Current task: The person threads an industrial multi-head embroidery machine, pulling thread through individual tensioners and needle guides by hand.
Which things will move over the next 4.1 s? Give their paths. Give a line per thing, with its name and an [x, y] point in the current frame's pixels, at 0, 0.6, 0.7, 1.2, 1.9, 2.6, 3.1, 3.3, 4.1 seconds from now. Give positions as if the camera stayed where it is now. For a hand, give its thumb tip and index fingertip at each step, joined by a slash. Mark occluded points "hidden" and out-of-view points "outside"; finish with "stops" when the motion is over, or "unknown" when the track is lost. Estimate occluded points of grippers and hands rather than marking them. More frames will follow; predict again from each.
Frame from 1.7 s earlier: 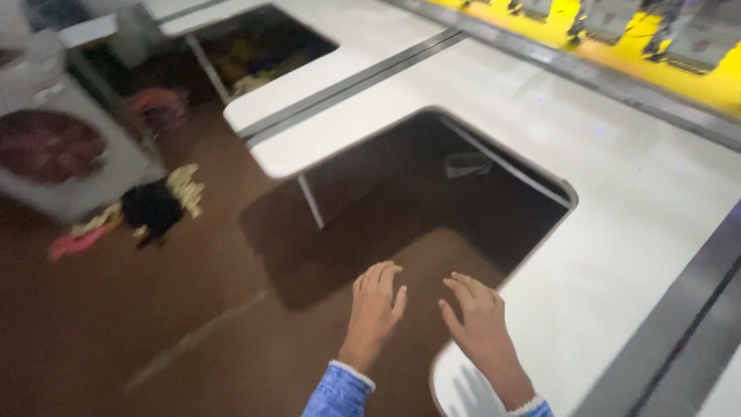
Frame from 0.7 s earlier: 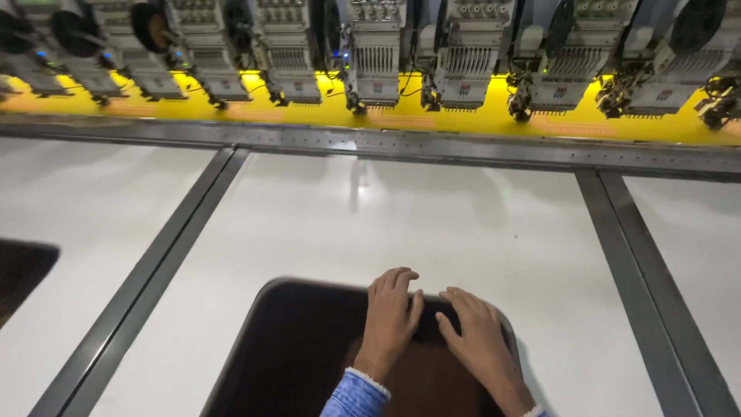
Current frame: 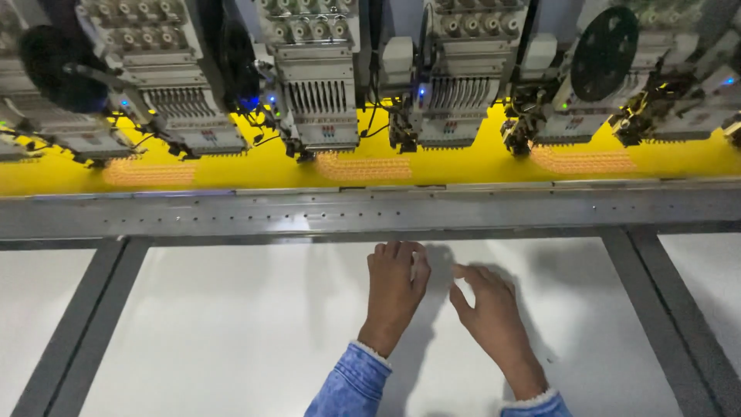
thin embroidery thread: hidden hidden hidden [499, 115] [499, 140] [500, 113] [512, 75] [512, 74] [505, 75]
left hand: [420, 261]/[424, 255] [461, 127]/[462, 129] [467, 113]/[470, 115] [498, 95]/[497, 111] [490, 107]/[483, 104] [494, 117]/[500, 113] [510, 65]/[514, 70] [508, 67]/[506, 72] [500, 68]/[501, 70]
right hand: [455, 289]/[451, 273] [481, 129]/[478, 126] [485, 110]/[482, 109] [504, 139]/[502, 142] [513, 164]/[511, 171] [502, 130]/[500, 82] [513, 86]/[512, 88] [522, 73]/[515, 79] [510, 80]/[508, 78]

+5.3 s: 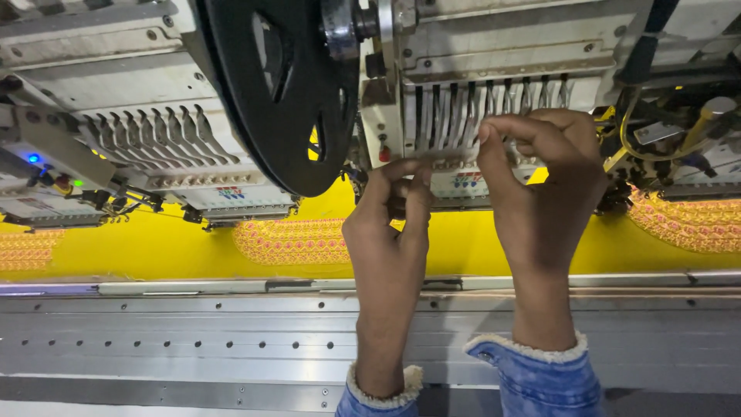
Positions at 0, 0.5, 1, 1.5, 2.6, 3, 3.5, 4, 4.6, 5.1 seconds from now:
thin embroidery thread: [457, 151] [460, 147] [467, 130] [468, 129] [462, 130] [464, 131] [463, 133] [464, 131] [462, 128] [425, 212]
left hand: [420, 183]/[422, 167] [439, 177]/[448, 160] [448, 144]/[448, 114] [451, 141]/[444, 110] [451, 133]/[447, 111] [454, 137]/[445, 112] [444, 139]/[443, 113] [444, 135]/[444, 109] [451, 131]/[445, 119] [437, 233]/[430, 224]
right hand: [485, 129]/[488, 123] [480, 130]/[484, 117] [487, 133]/[488, 126] [487, 131]/[491, 130] [478, 135]/[479, 130] [481, 134]/[483, 131] [481, 135]/[483, 131] [479, 137]/[484, 128] [478, 131]/[482, 119] [435, 248]/[421, 222]

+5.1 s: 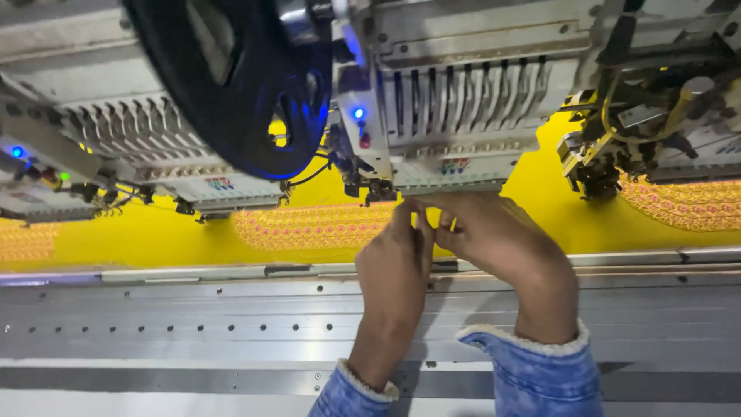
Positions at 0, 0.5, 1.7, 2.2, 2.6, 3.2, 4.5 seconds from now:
thin embroidery thread: [412, 199] [437, 174] [441, 160] [437, 160] [440, 187] [443, 206] [437, 181]
left hand: [425, 221]/[417, 212] [438, 179]/[446, 184] [434, 171]/[437, 170] [435, 171]/[435, 170] [443, 194]/[438, 199] [433, 213]/[436, 226] [432, 200]/[432, 204]
right hand: [422, 235]/[408, 210] [451, 172]/[443, 172] [447, 158]/[445, 154] [447, 159]/[440, 150] [463, 207]/[445, 178] [450, 204]/[455, 214] [433, 179]/[442, 180]

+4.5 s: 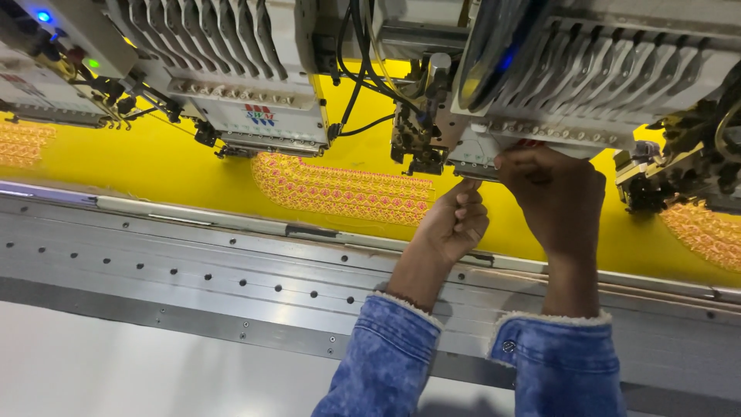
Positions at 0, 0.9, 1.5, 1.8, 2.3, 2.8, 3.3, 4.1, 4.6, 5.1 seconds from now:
thin embroidery thread: [490, 160] [483, 159] [485, 202] [476, 249] [463, 226] [464, 210] [458, 203] [460, 200] [460, 206] [453, 208]
left hand: [472, 180]/[472, 184] [477, 180]/[475, 185] [485, 221]/[487, 232] [463, 279]/[471, 291] [456, 232]/[460, 235] [460, 207]/[454, 215] [450, 193]/[456, 210] [450, 184]/[455, 221] [452, 197]/[453, 215] [447, 197]/[445, 216]
right hand: [496, 155]/[503, 160] [493, 170]/[494, 170] [499, 195]/[488, 204] [486, 242]/[480, 242] [474, 267]/[477, 190] [468, 218]/[462, 216] [473, 209]/[464, 201] [479, 205]/[471, 197] [470, 207]/[466, 201] [462, 212]/[459, 208]

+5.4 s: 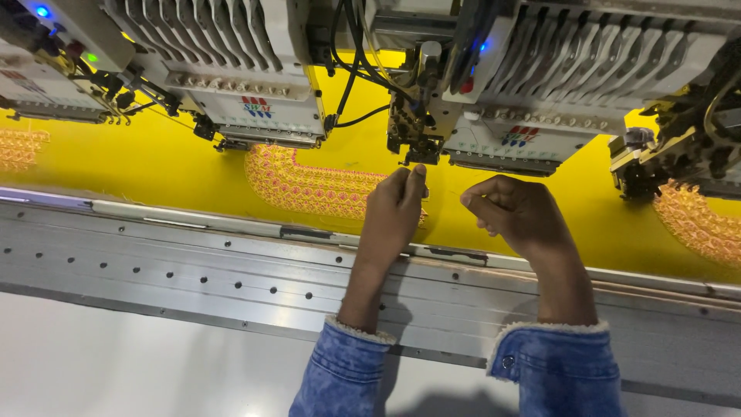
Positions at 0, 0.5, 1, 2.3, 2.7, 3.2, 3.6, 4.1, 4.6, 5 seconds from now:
thin embroidery thread: [452, 195] [454, 195] [463, 188] [481, 140] [482, 138] [484, 137] [484, 135] [483, 136] [483, 138] [482, 170]
left hand: [421, 164]/[427, 196] [443, 173]/[443, 215] [427, 167]/[431, 208] [426, 167]/[430, 204] [426, 170]/[428, 205] [425, 169]/[428, 205] [427, 169]/[428, 206] [428, 174]/[430, 203] [435, 191]/[437, 199] [473, 170]/[485, 176]
right hand: [468, 197]/[463, 195] [463, 191]/[462, 191] [470, 180]/[469, 185] [485, 170]/[484, 194] [488, 173]/[485, 200] [486, 173]/[484, 196] [490, 176]/[485, 200] [491, 171]/[486, 193] [494, 176]/[487, 195] [499, 177]/[492, 187]

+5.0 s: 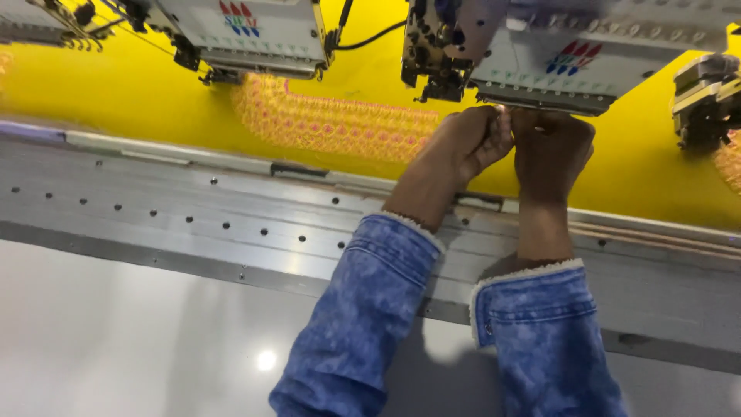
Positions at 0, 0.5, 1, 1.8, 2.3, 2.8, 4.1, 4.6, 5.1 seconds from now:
thin embroidery thread: [507, 108] [498, 107] [499, 110] [497, 110] [493, 111] [475, 110] [464, 108] [483, 152] [493, 138]
left hand: [496, 109]/[510, 116] [488, 100]/[498, 115] [490, 105]/[500, 119] [487, 102]/[498, 117] [485, 106]/[495, 118] [470, 116]/[474, 132] [463, 117]/[468, 127] [488, 182]/[484, 193] [494, 152]/[485, 174]
right hand: [527, 115]/[517, 128] [516, 111]/[521, 109] [509, 107]/[509, 107] [511, 131]/[512, 109] [520, 133]/[513, 113] [529, 130]/[517, 118] [539, 130]/[522, 115] [489, 129]/[483, 131] [494, 218]/[487, 229]

